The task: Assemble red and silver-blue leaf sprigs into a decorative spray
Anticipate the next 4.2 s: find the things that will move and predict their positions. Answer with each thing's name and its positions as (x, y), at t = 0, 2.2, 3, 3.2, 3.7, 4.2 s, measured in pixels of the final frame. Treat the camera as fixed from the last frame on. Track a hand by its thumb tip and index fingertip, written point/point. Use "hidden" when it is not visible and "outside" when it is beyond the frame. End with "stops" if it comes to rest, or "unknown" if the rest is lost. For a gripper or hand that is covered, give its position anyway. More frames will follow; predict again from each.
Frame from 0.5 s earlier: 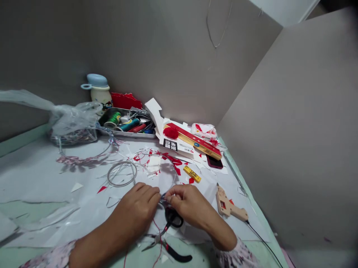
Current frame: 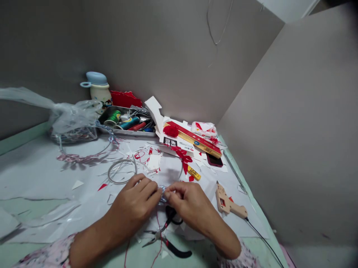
headband with red and silver-blue leaf sprigs: (176, 179) (158, 178) (159, 178) (160, 178) (161, 180) (157, 177)
left hand: (158, 195)/(161, 196) (126, 178)/(130, 179) (155, 181)/(154, 186) (156, 184)/(153, 187) (158, 184)/(156, 189) (160, 183)/(155, 188)
right hand: (168, 195)/(164, 202) (159, 187)/(154, 190) (160, 187)/(154, 189) (161, 188)/(153, 190) (161, 190)/(158, 196) (164, 189)/(163, 194)

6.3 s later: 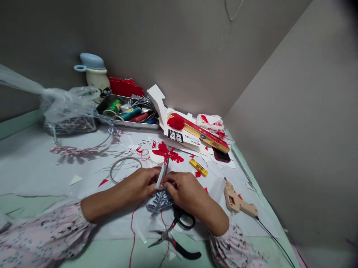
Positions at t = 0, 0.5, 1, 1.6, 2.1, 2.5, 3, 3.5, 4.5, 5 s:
right hand: (167, 185)/(160, 186) (168, 185)/(160, 186) (168, 186)/(162, 189) (170, 186)/(162, 184) (164, 188)/(163, 185) (171, 186)/(168, 191) (171, 184)/(166, 185) (169, 188)/(168, 195) (171, 185)/(166, 188) (167, 183)/(161, 182)

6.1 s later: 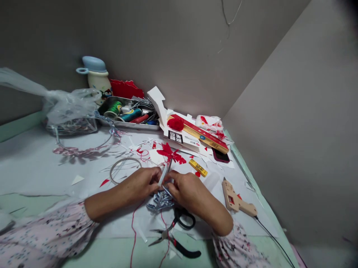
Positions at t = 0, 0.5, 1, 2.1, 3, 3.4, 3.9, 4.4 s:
right hand: (169, 185)/(164, 183) (167, 186)/(164, 186) (168, 186)/(165, 186) (169, 190)/(167, 191) (173, 187)/(161, 187) (172, 187)/(161, 190) (171, 187)/(162, 188) (171, 187)/(163, 186)

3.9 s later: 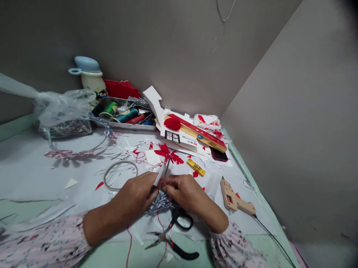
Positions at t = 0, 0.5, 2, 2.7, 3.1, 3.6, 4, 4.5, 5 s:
left hand: (157, 187)/(160, 188) (158, 187)/(162, 186) (155, 187)/(162, 185) (156, 187)/(164, 182) (157, 187)/(162, 185) (157, 186)/(162, 183) (156, 186)/(159, 186) (155, 185)/(159, 188) (159, 181)/(158, 186)
right hand: (168, 188)/(158, 190) (168, 189)/(159, 187) (166, 186)/(157, 187) (165, 186)/(157, 187) (166, 185)/(162, 190) (168, 185)/(164, 192) (168, 184)/(164, 189) (168, 188)/(162, 187) (162, 192)/(160, 191)

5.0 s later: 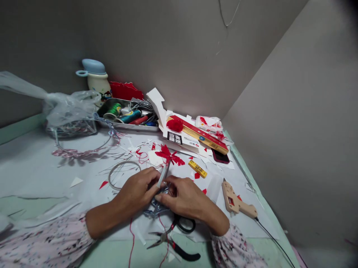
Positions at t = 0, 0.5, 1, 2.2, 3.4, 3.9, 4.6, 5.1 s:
headband with red and silver-blue leaf sprigs: (164, 178) (164, 181) (164, 181) (171, 177) (169, 180) stops
left hand: (162, 181)/(161, 186) (160, 189)/(161, 189) (164, 188)/(165, 193) (164, 188)/(161, 195) (163, 186)/(162, 191) (163, 188)/(160, 192) stops
right hand: (164, 192)/(162, 191) (166, 183)/(161, 188) (169, 182)/(164, 184) (171, 178)/(168, 185) (166, 184)/(161, 189) (171, 187)/(160, 185) (168, 186)/(163, 191) (168, 189)/(164, 190)

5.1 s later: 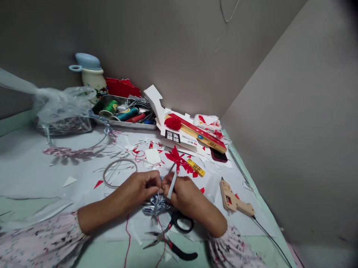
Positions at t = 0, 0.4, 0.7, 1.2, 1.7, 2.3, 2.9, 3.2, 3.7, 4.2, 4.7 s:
left hand: (161, 190)/(158, 193) (160, 190)/(158, 191) (160, 189)/(157, 189) (161, 192)/(159, 188) (153, 192)/(158, 190) (155, 188)/(159, 186) (160, 183)/(160, 183) (160, 182)/(160, 183) (158, 184)/(160, 185) (157, 181)/(158, 185) (154, 187)/(154, 189)
right hand: (165, 188)/(162, 190) (167, 190)/(163, 191) (166, 192)/(164, 193) (169, 188)/(165, 190) (168, 187)/(156, 186) (167, 187)/(160, 186) (166, 185)/(160, 186) (167, 188)/(160, 188) (167, 176)/(162, 182) (167, 176)/(163, 185) (167, 176)/(163, 186)

